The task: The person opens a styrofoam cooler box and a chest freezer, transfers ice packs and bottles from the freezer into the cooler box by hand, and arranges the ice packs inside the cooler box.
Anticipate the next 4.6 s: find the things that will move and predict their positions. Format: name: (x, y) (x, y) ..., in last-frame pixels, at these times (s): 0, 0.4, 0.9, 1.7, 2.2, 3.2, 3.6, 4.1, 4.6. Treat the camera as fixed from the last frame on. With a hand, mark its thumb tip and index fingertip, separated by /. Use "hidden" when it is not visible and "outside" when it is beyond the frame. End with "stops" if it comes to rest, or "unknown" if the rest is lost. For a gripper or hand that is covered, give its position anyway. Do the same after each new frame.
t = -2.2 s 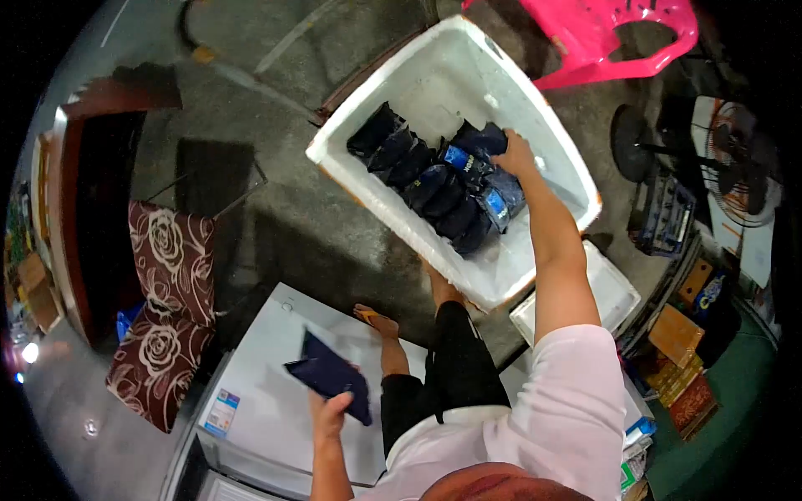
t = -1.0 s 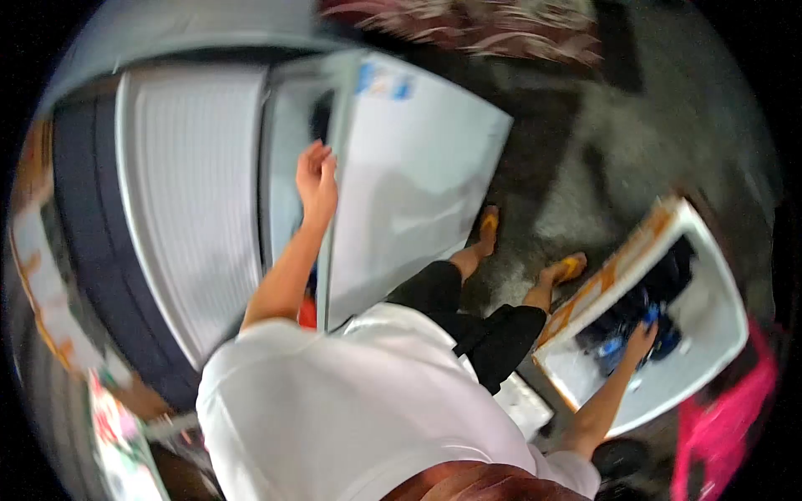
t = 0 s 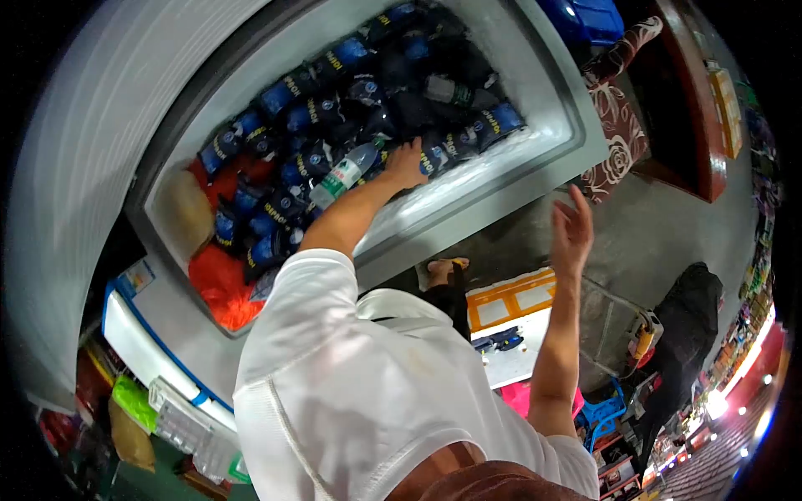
dark blue ice pack: (446, 150) (444, 134) (559, 298) (539, 336) hidden hidden hidden hidden hidden
dark blue ice pack: (288, 90) (288, 90) (358, 56) (560, 302) (554, 347) (504, 357) hidden hidden hidden
dark blue ice pack: hidden hidden hidden hidden hidden hidden (376, 78) (395, 79) (460, 126)
dark blue ice pack: hidden hidden hidden hidden hidden hidden (296, 88) (296, 88) (383, 130)
left hand: (424, 176)/(418, 141) (421, 115)/(414, 102) (358, 73)/(346, 55) (564, 331)/(559, 310) (550, 358)/(557, 344) (376, 165)/(345, 149) (396, 109)/(384, 88) (406, 66)/(373, 58) (319, 98)/(306, 76)
right hand: (559, 214)/(575, 193) (440, 138)/(447, 123) (560, 307)/(557, 299) (537, 336)/(539, 344) (555, 356)/(557, 353) (506, 358)/(509, 361) (534, 347)/(549, 347) (555, 217)/(571, 199) (454, 133)/(448, 122)

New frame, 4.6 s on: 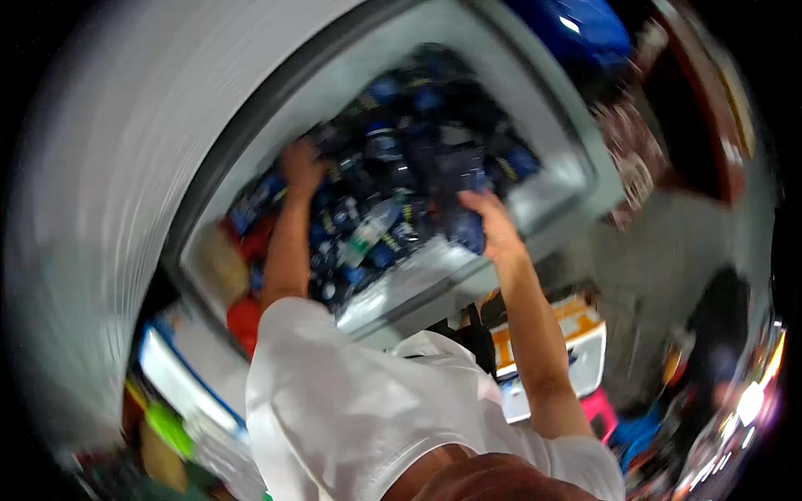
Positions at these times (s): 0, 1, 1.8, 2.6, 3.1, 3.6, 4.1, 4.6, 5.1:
dark blue ice pack: (460, 194) (569, 371) hidden hidden hidden hidden hidden hidden hidden
dark blue ice pack: (392, 193) (578, 297) (566, 347) hidden hidden hidden hidden hidden hidden
dark blue ice pack: hidden hidden hidden (353, 185) (376, 197) (511, 280) (559, 413) (560, 343) hidden
dark blue ice pack: (254, 200) (254, 200) (254, 200) (254, 200) (254, 200) (251, 201) (467, 247) (577, 354) (547, 347)
left hand: (326, 165)/(310, 144) (590, 322)/(576, 298) (576, 372)/(579, 358) (334, 206)/(309, 194) (383, 221)/(365, 202) (258, 221)/(241, 203) (504, 279)/(502, 249) (586, 375)/(582, 362) (569, 383)/(575, 368)
right hand: (455, 202)/(450, 186) (573, 369)/(570, 365) (574, 347)/(561, 347) (543, 376)/(550, 373) (469, 249)/(476, 221) (523, 303)/(501, 269) (575, 410)/(565, 403) (565, 340)/(553, 340) (549, 356)/(559, 353)

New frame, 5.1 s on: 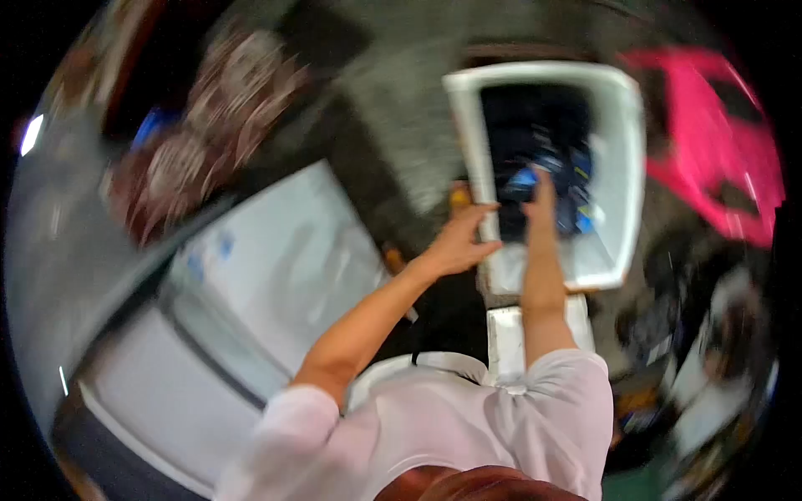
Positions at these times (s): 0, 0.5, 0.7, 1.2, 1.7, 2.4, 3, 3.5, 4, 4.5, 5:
dark blue ice pack: (525, 183) (520, 253) hidden hidden hidden hidden hidden hidden hidden hidden hidden
dark blue ice pack: hidden hidden (300, 387) (304, 383) (255, 391) (468, 394) (538, 223) hidden hidden hidden hidden
dark blue ice pack: (281, 357) (281, 357) (281, 357) (281, 357) (275, 369) (277, 374) (333, 305) (521, 245) (530, 234) hidden hidden
dark blue ice pack: hidden hidden (321, 399) (321, 399) (321, 399) hidden hidden hidden hidden (321, 391) (311, 386)
left hand: (498, 248)/(495, 208) (270, 395)/(265, 394) (311, 387)/(305, 385) (314, 388)/(301, 389) (272, 390)/(269, 386) (265, 392)/(265, 393) (318, 325)/(343, 287) (537, 251)/(528, 232) (291, 312)/(282, 298) (310, 387)/(302, 381) (319, 399)/(309, 388)
right hand: (525, 195)/(537, 171) (512, 236)/(520, 221) (494, 289)/(512, 267) (260, 344)/(254, 325) (263, 402)/(250, 382) (457, 385)/(461, 373) (548, 206)/(545, 210) (538, 250)/(527, 235) (527, 234)/(535, 229) (499, 288)/(509, 270) (273, 374)/(267, 360)

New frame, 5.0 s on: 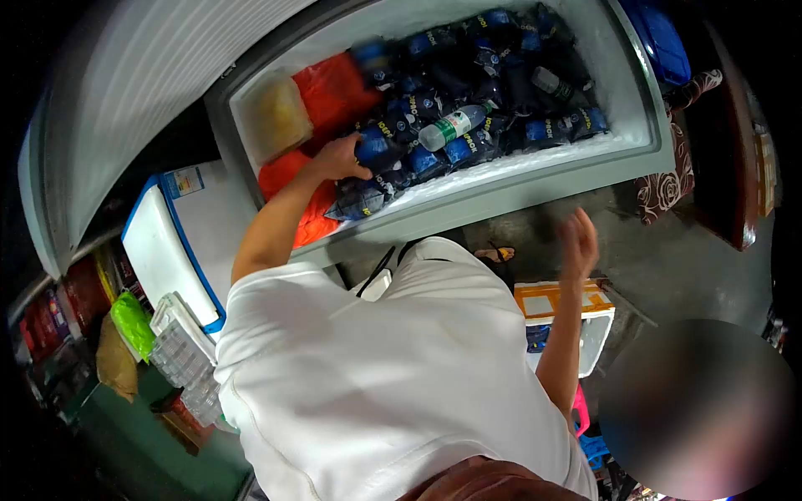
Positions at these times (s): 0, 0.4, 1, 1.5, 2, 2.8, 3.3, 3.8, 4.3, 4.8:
dark blue ice pack: (377, 149) (508, 139) (531, 398) (510, 325) (540, 347) hidden hidden hidden hidden hidden
dark blue ice pack: hidden (412, 104) (467, 106) (583, 347) (527, 352) hidden hidden hidden hidden hidden
dark blue ice pack: hidden hidden hidden hidden hidden hidden (392, 167) (389, 128) (577, 170) (545, 383)
dark blue ice pack: hidden hidden hidden hidden hidden hidden hidden (374, 188) (379, 192) (582, 208)
left hand: (367, 176)/(363, 139) (415, 123)/(408, 95) (494, 112)/(476, 78) (584, 356)/(588, 333) (545, 367)/(556, 355) (415, 147)/(396, 120) (395, 186)/(382, 152) (386, 147)/(370, 118) (394, 181)/(376, 179) (568, 183)/(555, 168)
right hand: (568, 228)/(575, 213) (508, 127)/(509, 113) (545, 405)/(540, 394) (515, 328)/(504, 330) (537, 359)/(528, 355) (543, 349)/(544, 346) (595, 295)/(602, 286) (400, 152)/(416, 102) (576, 173)/(571, 150) (557, 388)/(552, 378)

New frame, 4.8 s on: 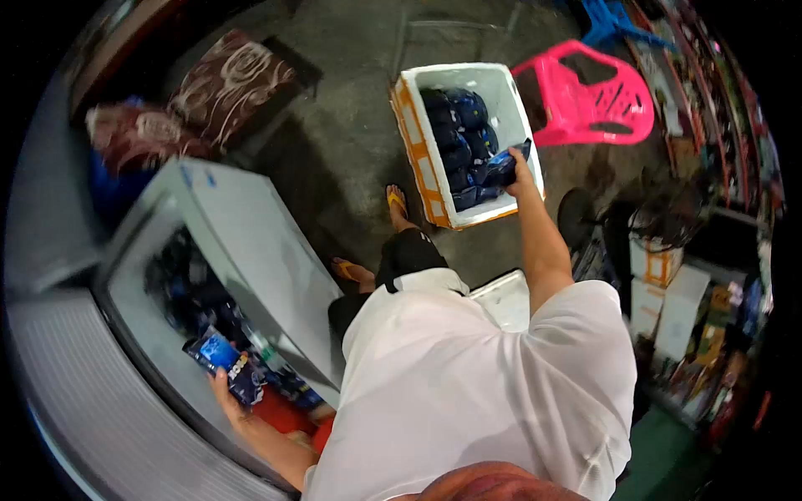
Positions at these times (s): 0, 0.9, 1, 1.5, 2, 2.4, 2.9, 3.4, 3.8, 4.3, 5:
dark blue ice pack: (226, 364) (489, 148) (492, 155) (477, 149) hidden hidden hidden hidden hidden hidden hidden
dark blue ice pack: hidden hidden hidden hidden (203, 320) (207, 316) (176, 300) (312, 152) (463, 162) (475, 157) hidden
dark blue ice pack: hidden hidden hidden hidden hidden hidden hidden (197, 293) (211, 278) (210, 222) (480, 156)
left hand: (222, 366)/(226, 348) (496, 154)/(481, 139) (488, 153)/(479, 139) (203, 324)/(192, 333) (227, 321)/(225, 335) (199, 314)/(213, 330) (194, 315)/(197, 313) (209, 277)/(198, 300) (207, 275)/(216, 274) (201, 218)/(215, 224) (441, 127)/(428, 108)
right hand: (507, 148)/(498, 154) (489, 147)/(488, 148) (487, 155)/(496, 153) (473, 148)/(475, 141) (371, 151)/(368, 131) (239, 189)/(232, 173) (172, 303)/(178, 290) (305, 142)/(307, 145) (463, 152)/(457, 159) (471, 149)/(483, 159) (485, 141)/(479, 149)

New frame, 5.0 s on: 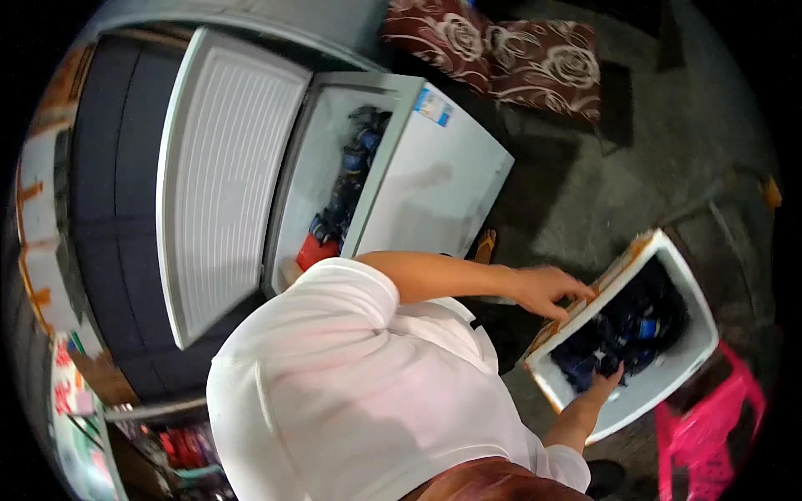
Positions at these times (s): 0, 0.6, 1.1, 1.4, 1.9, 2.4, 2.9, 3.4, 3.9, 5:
dark blue ice pack: (353, 163) (351, 161) (355, 153) (329, 151) (463, 191) (583, 355) (607, 391) hidden hidden hidden
dark blue ice pack: (411, 136) (411, 136) (411, 136) (411, 136) (412, 134) (315, 135) (607, 350) (598, 373) hidden hidden
dark blue ice pack: hidden hidden hidden hidden hidden hidden hidden hidden (322, 211) (328, 163)
left hand: (565, 318)/(589, 291) (345, 174)/(333, 173) (353, 158)/(339, 154) (311, 145)/(322, 142) (421, 150)/(410, 137) (317, 139)/(327, 139) (583, 362)/(598, 338) (414, 170)/(411, 151) (332, 213)/(320, 213) (312, 185)/(313, 186)
right hand: (624, 362)/(616, 358) (555, 320)/(576, 319) (460, 168)/(475, 153) (322, 158)/(338, 134) (446, 181)/(455, 182) (599, 347)/(589, 345) (604, 355)/(602, 344) (612, 380)/(610, 377) (539, 273)/(552, 263) (319, 157)/(333, 160)

